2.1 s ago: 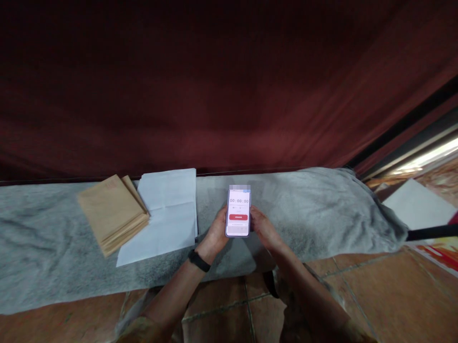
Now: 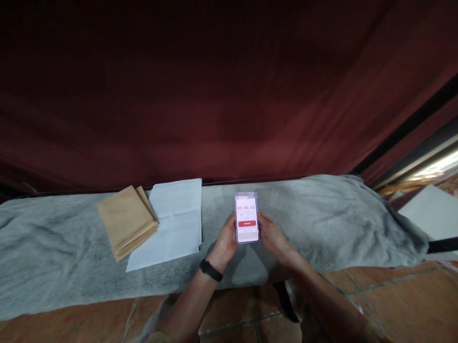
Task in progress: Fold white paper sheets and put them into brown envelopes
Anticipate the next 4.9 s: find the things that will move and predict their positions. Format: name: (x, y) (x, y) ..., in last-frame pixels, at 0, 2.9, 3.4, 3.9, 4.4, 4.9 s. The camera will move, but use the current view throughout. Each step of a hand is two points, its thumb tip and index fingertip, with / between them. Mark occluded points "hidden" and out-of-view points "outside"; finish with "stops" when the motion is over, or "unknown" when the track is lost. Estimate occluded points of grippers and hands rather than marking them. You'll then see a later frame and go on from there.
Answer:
smartphone in a lavender case: (247, 218) (327, 211) stops
creased white paper sheet: (173, 221) (176, 220) (227, 221) (242, 218) stops
left hand: (240, 214)/(245, 213) (199, 218)/(197, 225) (252, 230)/(255, 232) (248, 238)/(242, 221) (239, 239)/(240, 220) (231, 237)/(223, 220)
right hand: (254, 214)/(250, 218) (278, 207)/(271, 202) (250, 214)/(245, 213) (261, 215)/(259, 203) (238, 232)/(236, 217) (259, 230)/(264, 213)

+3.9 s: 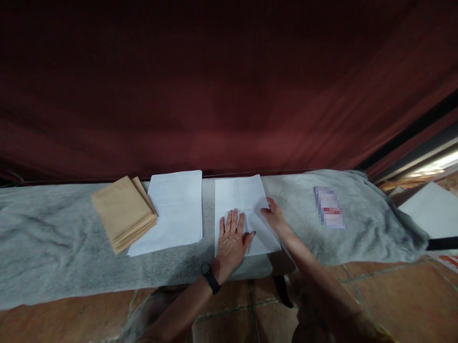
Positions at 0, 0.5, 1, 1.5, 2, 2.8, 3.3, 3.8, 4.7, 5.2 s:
left hand: (249, 233)/(243, 215) (241, 233)/(241, 215) (232, 232)/(224, 214) (239, 239)/(237, 220) (231, 234)/(225, 216) (246, 237)/(239, 217) (250, 237)/(250, 218) (248, 240)/(246, 221) (233, 229)/(227, 211) (237, 203)/(239, 190)
right hand: (262, 209)/(261, 198) (239, 226)/(237, 211) (261, 224)/(266, 207) (244, 238)/(246, 218) (262, 227)/(265, 213) (271, 220)/(270, 222) (243, 229)/(241, 214) (249, 234)/(250, 215) (259, 222)/(262, 206) (242, 194)/(238, 190)

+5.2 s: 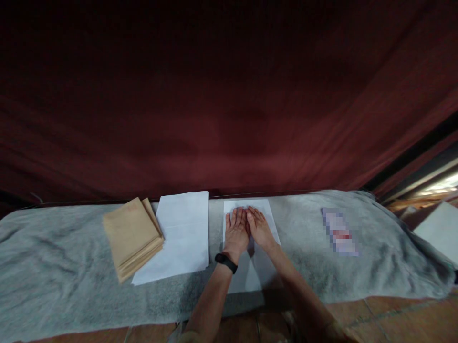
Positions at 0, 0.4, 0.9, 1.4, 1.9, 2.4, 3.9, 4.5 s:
left hand: (244, 226)/(246, 212) (243, 221)/(241, 209) (234, 220)/(227, 209) (244, 231)/(242, 217) (236, 233)/(229, 219) (250, 262)/(252, 240) (245, 268)/(238, 246) (250, 267)/(249, 245)
right hand: (249, 217)/(245, 211) (247, 217)/(247, 207) (267, 213)/(271, 204) (248, 229)/(249, 216) (265, 226)/(270, 213) (252, 260)/(254, 238) (264, 262)/(270, 239) (257, 265)/(259, 242)

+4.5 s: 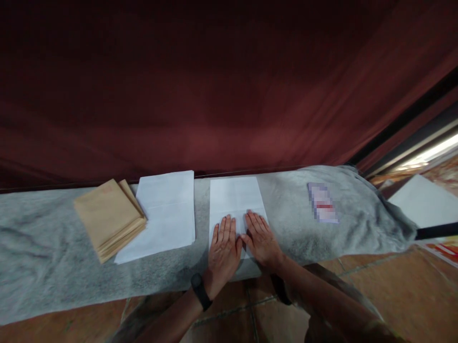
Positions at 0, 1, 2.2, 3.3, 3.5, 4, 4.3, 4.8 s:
right hand: (243, 237)/(245, 216) (237, 236)/(237, 217) (260, 231)/(266, 211) (256, 233)/(261, 213) (252, 221)/(254, 204) (236, 199)/(236, 190) (235, 195)/(236, 187) (235, 191)/(237, 182)

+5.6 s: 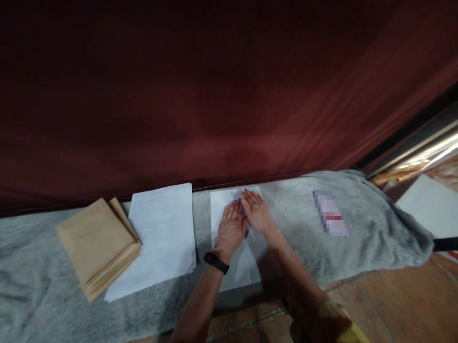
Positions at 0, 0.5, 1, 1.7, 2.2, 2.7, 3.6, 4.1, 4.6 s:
left hand: (244, 220)/(243, 205) (251, 237)/(248, 220) (255, 261)/(252, 237) (252, 276)/(253, 254) (249, 275)/(243, 250) (245, 264)/(243, 240) (239, 262)/(227, 240) (255, 271)/(250, 247) (253, 271)/(251, 246)
right hand: (244, 203)/(241, 196) (235, 208)/(233, 197) (240, 203)/(240, 192) (236, 248)/(235, 227) (262, 246)/(266, 226) (251, 254)/(249, 232) (260, 254)/(267, 231) (257, 258)/(258, 234) (251, 262)/(249, 240)

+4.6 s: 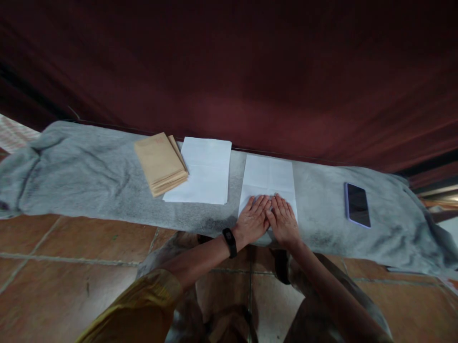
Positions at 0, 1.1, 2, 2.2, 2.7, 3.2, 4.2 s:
left hand: (270, 221)/(272, 203) (264, 212)/(267, 194) (258, 209)/(250, 191) (257, 207)/(250, 190) (264, 209)/(264, 193) (258, 209)/(252, 191) (261, 211)/(257, 193)
right hand: (269, 214)/(271, 199) (273, 210)/(275, 194) (280, 211)/(290, 196) (282, 211)/(293, 197) (270, 209)/(275, 194) (280, 211)/(291, 195) (277, 210)/(286, 194)

